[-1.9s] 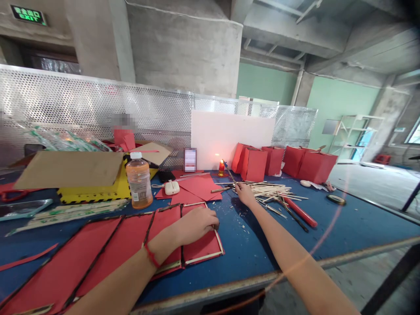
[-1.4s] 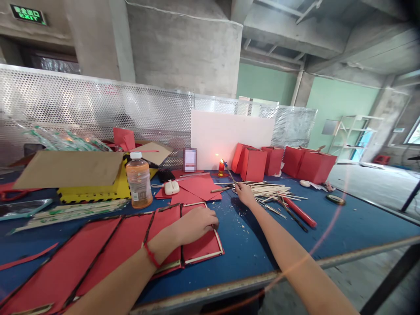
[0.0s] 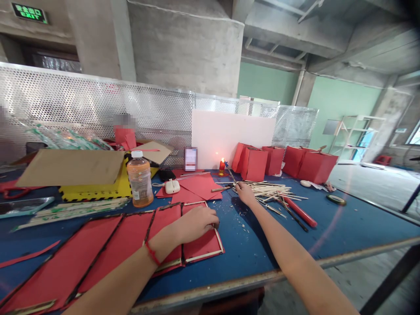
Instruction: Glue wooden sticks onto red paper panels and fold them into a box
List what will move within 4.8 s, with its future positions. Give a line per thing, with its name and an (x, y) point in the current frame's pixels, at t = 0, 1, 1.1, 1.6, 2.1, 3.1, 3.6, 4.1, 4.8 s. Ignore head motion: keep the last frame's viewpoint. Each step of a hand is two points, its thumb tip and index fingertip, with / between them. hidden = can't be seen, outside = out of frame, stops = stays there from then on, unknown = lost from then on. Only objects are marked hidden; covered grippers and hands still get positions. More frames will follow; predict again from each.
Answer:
blue-tipped glue stick: (230, 172) (230, 172) (230, 172) (236, 164) (278, 201) (256, 235) stops
left hand: (214, 222)/(217, 232) (213, 223)/(217, 232) (213, 223)/(217, 233) (213, 223)/(216, 230) (219, 232)/(220, 237) (220, 232)/(218, 232) (217, 234)/(219, 235) (227, 237)/(226, 228) (227, 241)/(229, 215)
right hand: (237, 185)/(234, 190) (237, 185)/(235, 191) (236, 185)/(234, 191) (243, 178)/(238, 182) (293, 203)/(301, 218) (278, 218)/(293, 231) (278, 220)/(294, 231) (278, 220)/(295, 230) (277, 220)/(292, 231)

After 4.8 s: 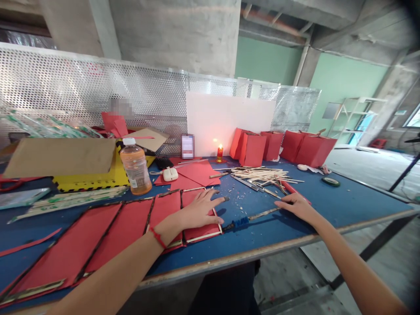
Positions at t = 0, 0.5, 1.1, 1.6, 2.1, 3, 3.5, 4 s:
blue-tipped glue stick: (253, 217) (254, 216) (263, 190) (247, 193) (259, 196) stops
red paper panels framed with sticks: (131, 230) (130, 232) (131, 232) (128, 237) (139, 233) (169, 194) (183, 185) (185, 190)
left hand: (225, 223)/(227, 199) (226, 223)/(223, 191) (223, 223)/(220, 188) (180, 211)/(185, 195) (66, 225)/(61, 226) (98, 202)/(96, 199) (156, 208)/(151, 210) (160, 200)/(156, 208)
right hand: (273, 202)/(287, 212) (278, 199)/(292, 208) (280, 190)/(281, 195) (266, 191)/(267, 194) (211, 205)/(213, 205) (242, 186)/(243, 181) (220, 207)/(237, 176) (215, 182)/(205, 173)

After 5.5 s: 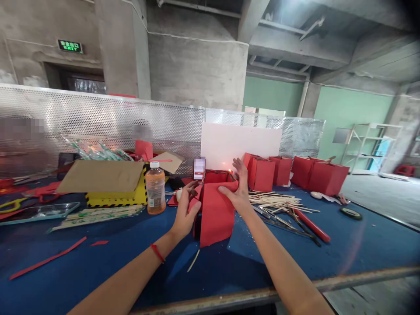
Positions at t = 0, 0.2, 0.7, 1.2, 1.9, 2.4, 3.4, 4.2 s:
red paper panels framed with sticks: (214, 208) (214, 207) (209, 207) (208, 200) (201, 199) (193, 192) (207, 190) (200, 187)
left hand: (200, 199)/(199, 187) (209, 214)/(198, 183) (200, 196)/(196, 185) (199, 193)/(191, 180) (196, 190)/(188, 182) (182, 186)/(188, 182) (190, 187)/(200, 186) (192, 187)/(195, 186)
right hand: (219, 184)/(238, 159) (218, 188)/(232, 162) (210, 207)/(220, 167) (211, 191)/(230, 166) (219, 187)/(220, 172) (205, 212)/(203, 185) (234, 185)/(231, 173) (215, 198)/(204, 185)

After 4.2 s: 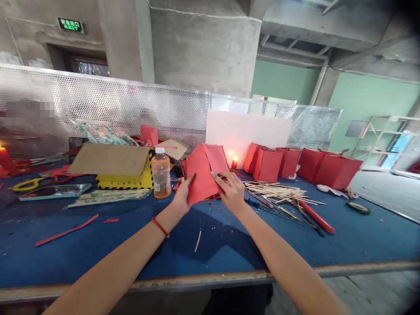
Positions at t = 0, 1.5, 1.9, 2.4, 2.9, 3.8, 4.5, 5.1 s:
red paper panels framed with sticks: (205, 173) (176, 154) (179, 157) (184, 161) (188, 163) (194, 167) stops
short wooden stick: (198, 241) (204, 220) (212, 212) (220, 202) hidden hidden hidden hidden
left hand: (196, 174)/(199, 173) (175, 164)/(170, 157) (178, 165)/(173, 159) (181, 167)/(181, 167) (185, 168)/(184, 167) (190, 172)/(189, 173) stops
right hand: (219, 186)/(209, 172) (211, 219)/(209, 218) (204, 222)/(200, 214) (203, 223)/(202, 224) (211, 207)/(209, 206) (208, 211)/(203, 208) (228, 197)/(223, 196) (212, 214)/(208, 213)

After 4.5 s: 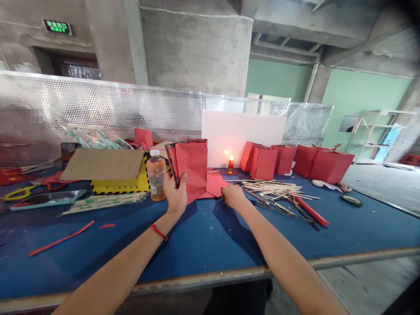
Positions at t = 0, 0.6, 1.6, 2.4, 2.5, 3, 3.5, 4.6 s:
red paper panels framed with sticks: (189, 171) (188, 170) (188, 171) (192, 172) (192, 171) (204, 179) (205, 187) (209, 186)
left hand: (185, 174)/(184, 173) (184, 172)/(184, 173) (184, 173)/(184, 174) (188, 174)/(188, 178) (188, 174)/(188, 178) (196, 177)/(197, 178) (191, 177)/(194, 171) (199, 181)/(195, 187)
right hand: (225, 197)/(221, 196) (210, 214)/(205, 213) (226, 203)/(222, 200) (208, 207)/(207, 210) (212, 195)/(211, 195) (211, 183)/(224, 160) (214, 180)/(222, 161) (216, 172)/(211, 163)

